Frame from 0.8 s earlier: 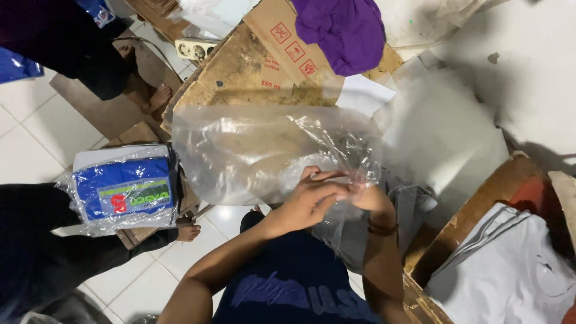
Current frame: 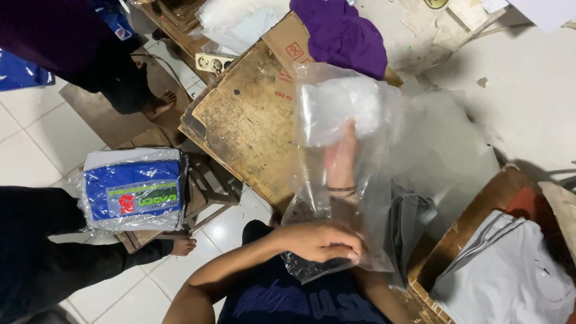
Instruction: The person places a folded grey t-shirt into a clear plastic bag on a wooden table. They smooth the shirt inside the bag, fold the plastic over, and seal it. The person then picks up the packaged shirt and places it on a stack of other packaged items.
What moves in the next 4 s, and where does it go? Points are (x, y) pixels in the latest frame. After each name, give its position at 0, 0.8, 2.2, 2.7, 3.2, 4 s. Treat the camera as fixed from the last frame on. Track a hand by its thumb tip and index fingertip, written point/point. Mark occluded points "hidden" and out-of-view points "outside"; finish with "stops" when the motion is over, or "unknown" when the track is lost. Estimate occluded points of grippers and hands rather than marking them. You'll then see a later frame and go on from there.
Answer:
clear plastic bag: (342, 169) (345, 155) (321, 141) (298, 128) (320, 154) hidden
folded light grey t-shirt: (339, 108) (335, 105) (324, 83) (320, 83) (409, 208) hidden
left hand: (356, 258)/(359, 263) (310, 172)/(314, 178) (318, 141)/(309, 104) (293, 122)/(287, 74) (313, 264)/(311, 263) outside
right hand: (350, 120)/(339, 113) (334, 116)/(327, 115) (323, 143)/(331, 132) (338, 257)/(331, 241) outside outside

